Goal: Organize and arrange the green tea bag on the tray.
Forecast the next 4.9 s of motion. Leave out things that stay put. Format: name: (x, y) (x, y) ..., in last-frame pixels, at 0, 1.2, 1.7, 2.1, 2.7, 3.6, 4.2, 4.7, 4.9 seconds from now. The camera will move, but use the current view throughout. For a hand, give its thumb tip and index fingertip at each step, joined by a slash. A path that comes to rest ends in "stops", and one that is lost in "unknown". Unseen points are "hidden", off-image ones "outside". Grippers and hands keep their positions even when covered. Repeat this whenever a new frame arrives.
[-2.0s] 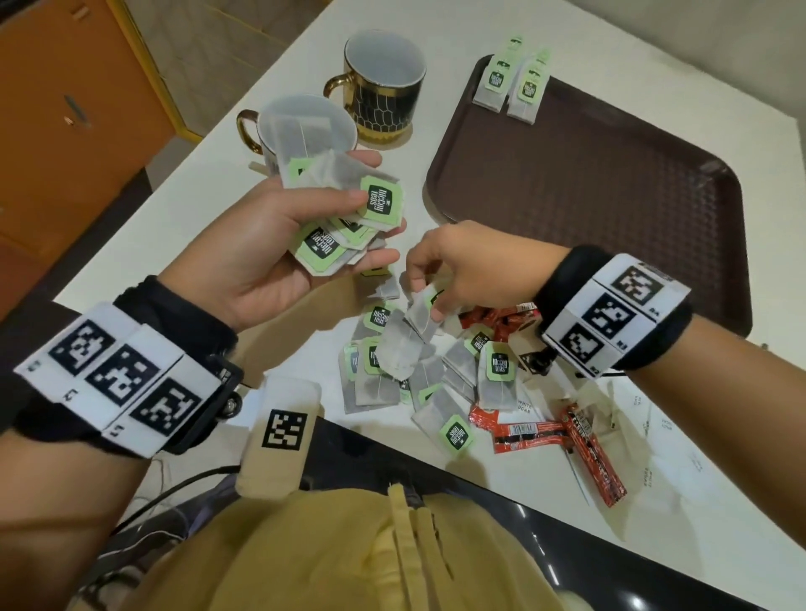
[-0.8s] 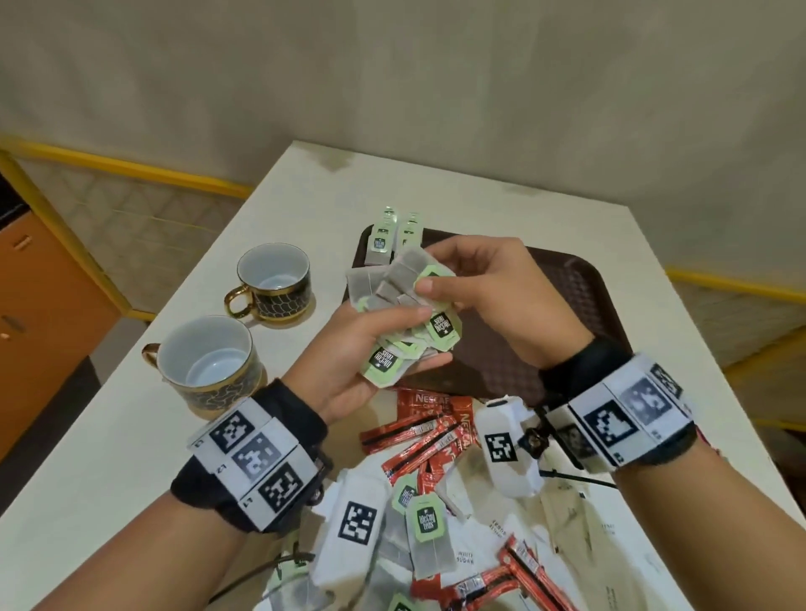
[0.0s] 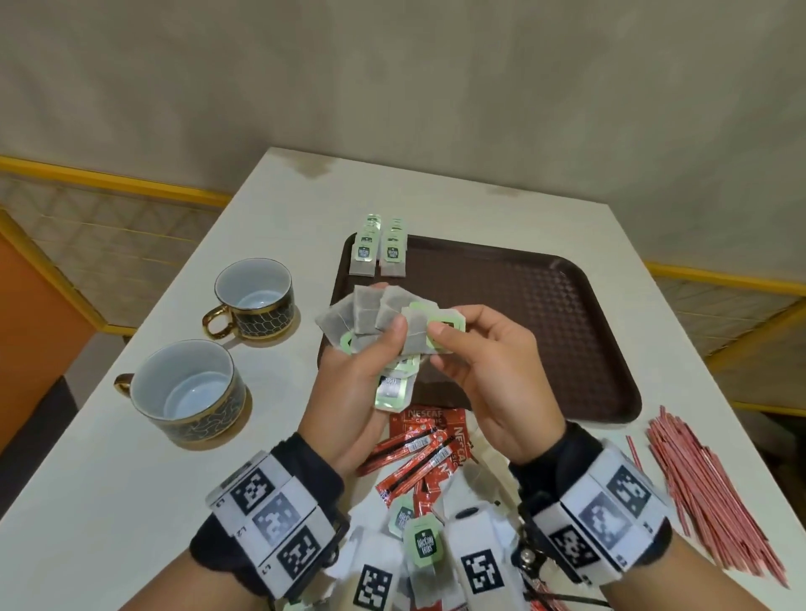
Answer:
bunch of green tea bags: (375, 334) (316, 334) (313, 349) (310, 331) (314, 319) (318, 309) (313, 317) (310, 324) (311, 327)
green-tagged tea bag: (435, 328) (373, 228) (378, 232) (380, 226) (397, 207) (363, 231) (366, 243) (372, 231) (355, 250)
green-tagged tea bag: hidden hidden hidden hidden hidden (342, 297) (338, 307) (334, 313) (335, 316)
left hand: (403, 321)/(408, 299) (336, 330)/(331, 296) (334, 341)/(330, 305) (331, 324)/(329, 291) (337, 312)/(333, 282) (341, 300)/(344, 277) (336, 312)/(339, 291) (334, 319)/(336, 298) (334, 321)/(336, 301)
right hand: (433, 326)/(435, 320) (383, 235)/(383, 225) (389, 243)/(387, 232) (388, 238)/(385, 229) (410, 222)/(402, 211) (354, 229)/(348, 229) (382, 262)/(375, 245) (382, 243)/(381, 232) (368, 265)/(365, 249)

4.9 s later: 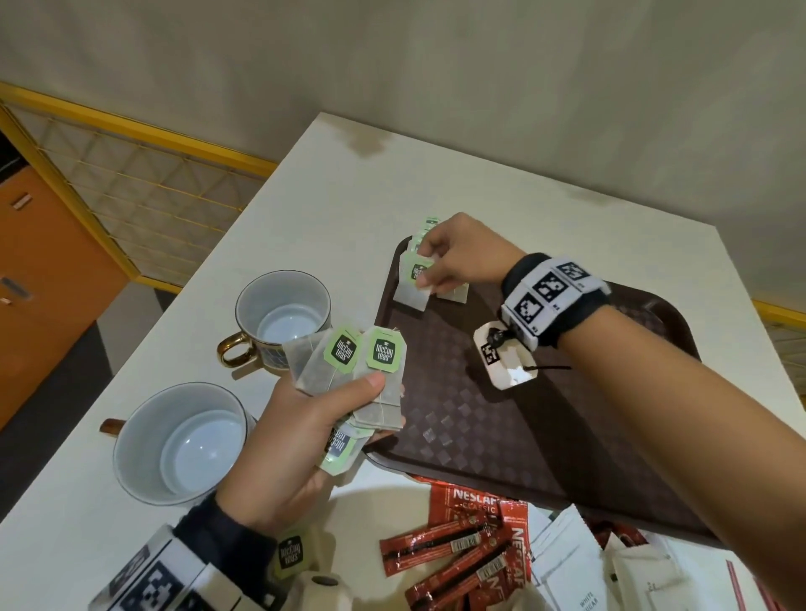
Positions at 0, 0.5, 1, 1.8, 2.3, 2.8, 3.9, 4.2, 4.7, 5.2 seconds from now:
bunch of green tea bags: (349, 384) (345, 389) (345, 390) (348, 392) (342, 394) (361, 375) (359, 362) (359, 372) (356, 378) (343, 383)
green-tagged tea bag: (380, 373) (378, 377) (377, 378) (381, 382) (375, 383) (401, 364) (477, 315) (449, 282) (448, 286) (414, 293)
left hand: (380, 387)/(383, 346) (376, 386)/(383, 354) (378, 388)/(383, 349) (381, 396)/(385, 353) (376, 396)/(377, 353) (403, 379)/(403, 332) (389, 358)/(385, 330) (387, 369)/(375, 334) (386, 372)/(380, 341) (374, 374)/(367, 346)
right hand: (422, 285)/(422, 266) (409, 285)/(413, 244) (452, 268)/(474, 250) (465, 271)/(474, 264) (405, 293)/(407, 257) (405, 318)/(413, 319) (491, 307)/(494, 306) (461, 279)/(468, 273) (453, 277)/(463, 277) (417, 288)/(424, 272)

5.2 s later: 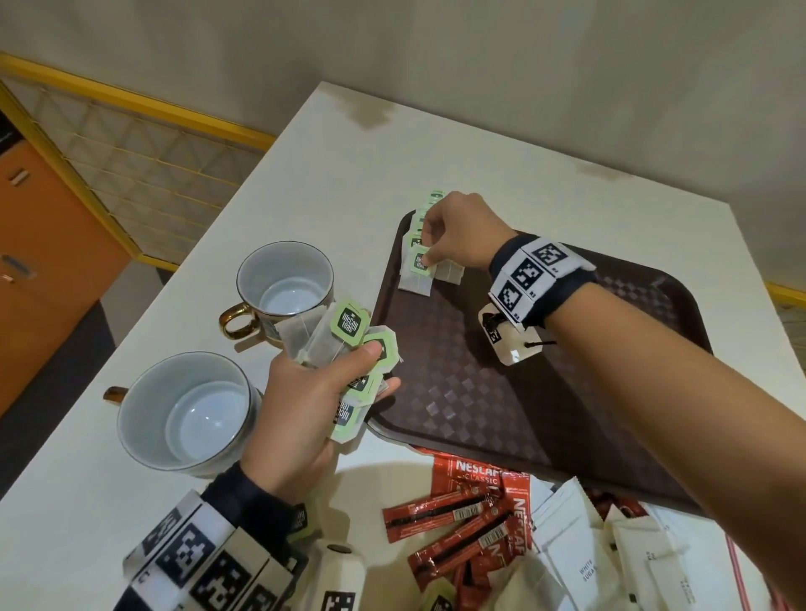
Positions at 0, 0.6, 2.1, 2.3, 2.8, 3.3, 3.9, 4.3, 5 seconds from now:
bunch of green tea bags: (346, 355) (348, 353) (434, 362) (421, 378) (362, 358) (367, 363) (367, 364) (357, 362) (359, 363)
green-tagged tea bag: hidden hidden (488, 390) (498, 365) (464, 282) (459, 272) (427, 295) (411, 281) (406, 278)
green-tagged tea bag: hidden hidden (454, 351) (471, 334) (448, 281) stops
left hand: (377, 346)/(371, 318) (380, 347)/(372, 317) (484, 350)/(476, 312) (465, 367)/(460, 329) (397, 338)/(397, 316) (404, 339)/(402, 315) (404, 344)/(402, 321) (393, 341)/(392, 318) (395, 342)/(392, 320)
right hand: (421, 264)/(428, 247) (417, 263)/(420, 231) (474, 323)/(472, 320) (495, 314)/(491, 311) (464, 261)/(461, 261) (458, 256)/(456, 252) (428, 276)/(425, 276) (415, 268)/(414, 259) (403, 294)/(411, 270)

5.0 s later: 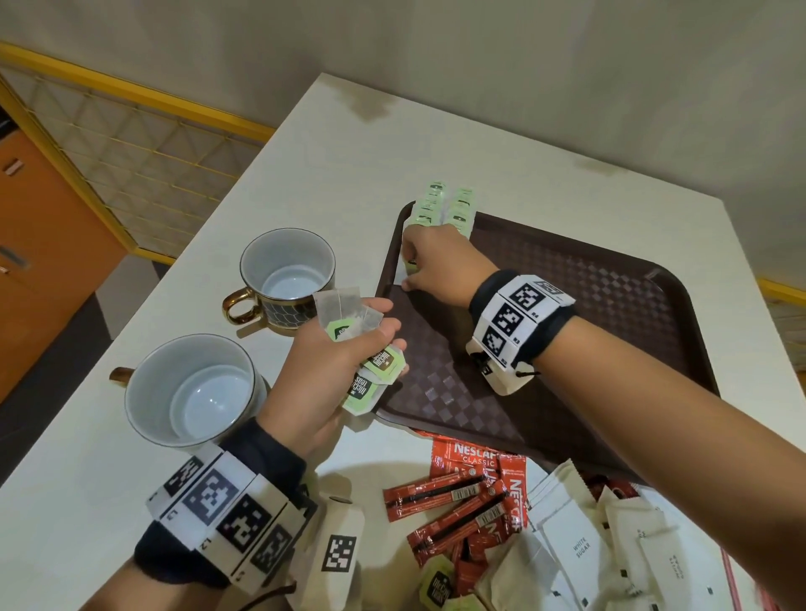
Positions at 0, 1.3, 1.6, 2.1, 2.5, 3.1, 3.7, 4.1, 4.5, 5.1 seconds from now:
bunch of green tea bags: (360, 348) (364, 344) (362, 345) (361, 342) (362, 346) (361, 346) (368, 338) (398, 327) (431, 350) (405, 344)
green-tagged tea bag: hidden hidden hidden hidden hidden hidden hidden hidden (474, 339) (476, 375)
left hand: (395, 327)/(392, 306) (400, 323)/(399, 302) (397, 322)/(397, 301) (396, 321)/(394, 298) (398, 324)/(396, 301) (396, 323)/(394, 301) (404, 316)/(405, 296) (405, 284)/(428, 274) (459, 359)/(469, 301) (466, 346)/(450, 339)
right hand: (402, 284)/(410, 259) (461, 203)/(446, 217) (423, 204)/(417, 206) (421, 219)/(419, 217) (405, 272)/(423, 235) (409, 246)/(425, 206) (470, 210)/(460, 227) (450, 272)/(451, 283) (473, 339)/(481, 332) (482, 387)/(484, 384)

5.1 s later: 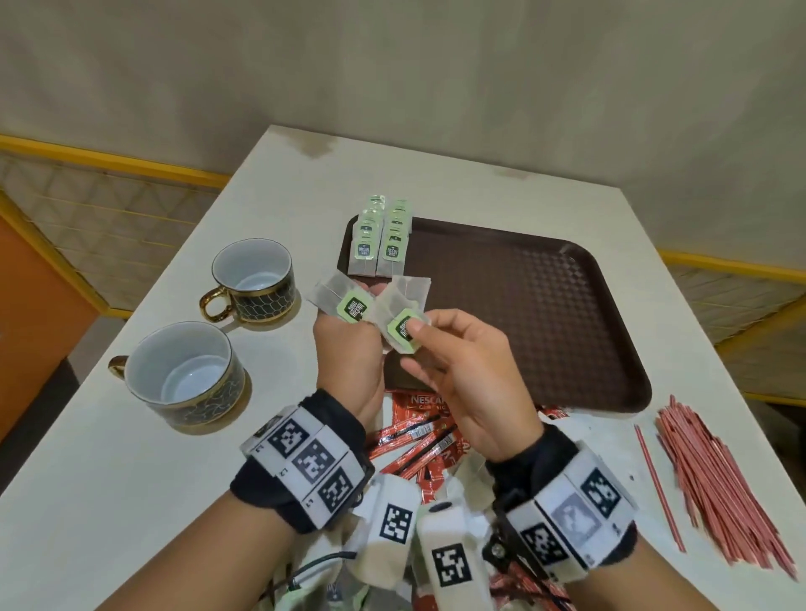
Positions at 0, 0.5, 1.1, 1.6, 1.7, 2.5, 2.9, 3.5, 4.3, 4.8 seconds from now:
bunch of green tea bags: (350, 305) (350, 309) (349, 306) (287, 325) (281, 318) (301, 325) (298, 329) (295, 329) (317, 319) (376, 313)
green-tagged tea bag: (404, 315) (434, 334) (419, 297) (373, 269) (364, 266) (394, 268) (386, 262) (383, 272) (392, 269) (398, 267)
left hand: (400, 302)/(384, 295) (392, 302)/(380, 291) (388, 302)/(371, 288) (327, 311)/(315, 302) (325, 308)/(313, 300) (341, 320)/(332, 307) (338, 321)/(328, 310) (337, 323)/(327, 310) (324, 288)/(340, 289) (371, 277)/(406, 271)
right hand: (410, 324)/(411, 321) (440, 327)/(432, 317) (434, 288)/(436, 287) (380, 266)/(385, 259) (372, 264)/(374, 254) (395, 264)/(397, 256) (385, 259)/(390, 242) (365, 271)/(367, 247) (382, 278)/(385, 265) (375, 322)/(396, 315)

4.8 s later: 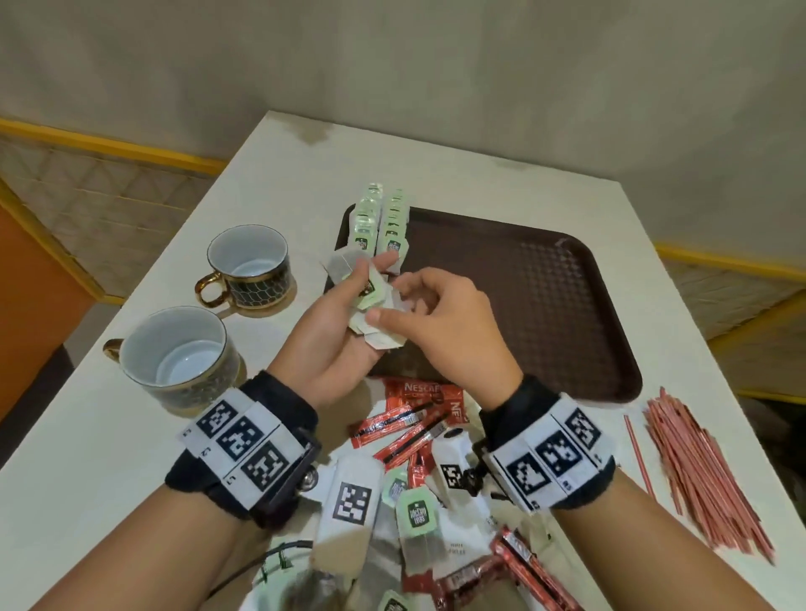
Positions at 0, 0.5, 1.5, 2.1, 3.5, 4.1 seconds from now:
bunch of green tea bags: (370, 300) (396, 321) (384, 352) (382, 357) (387, 330) (379, 343)
green-tagged tea bag: hidden hidden (434, 311) (389, 350) (425, 345) (413, 313)
left hand: (366, 264)/(401, 259) (394, 281)/(424, 274) (395, 311)/(425, 317) (387, 314)/(430, 331) (406, 325)/(400, 322) (412, 342)/(408, 315)
right hand: (369, 309)/(390, 302) (422, 276)/(421, 288) (441, 312)/(428, 295) (386, 402)/(371, 351) (425, 336)/(401, 323) (415, 311)/(415, 303)

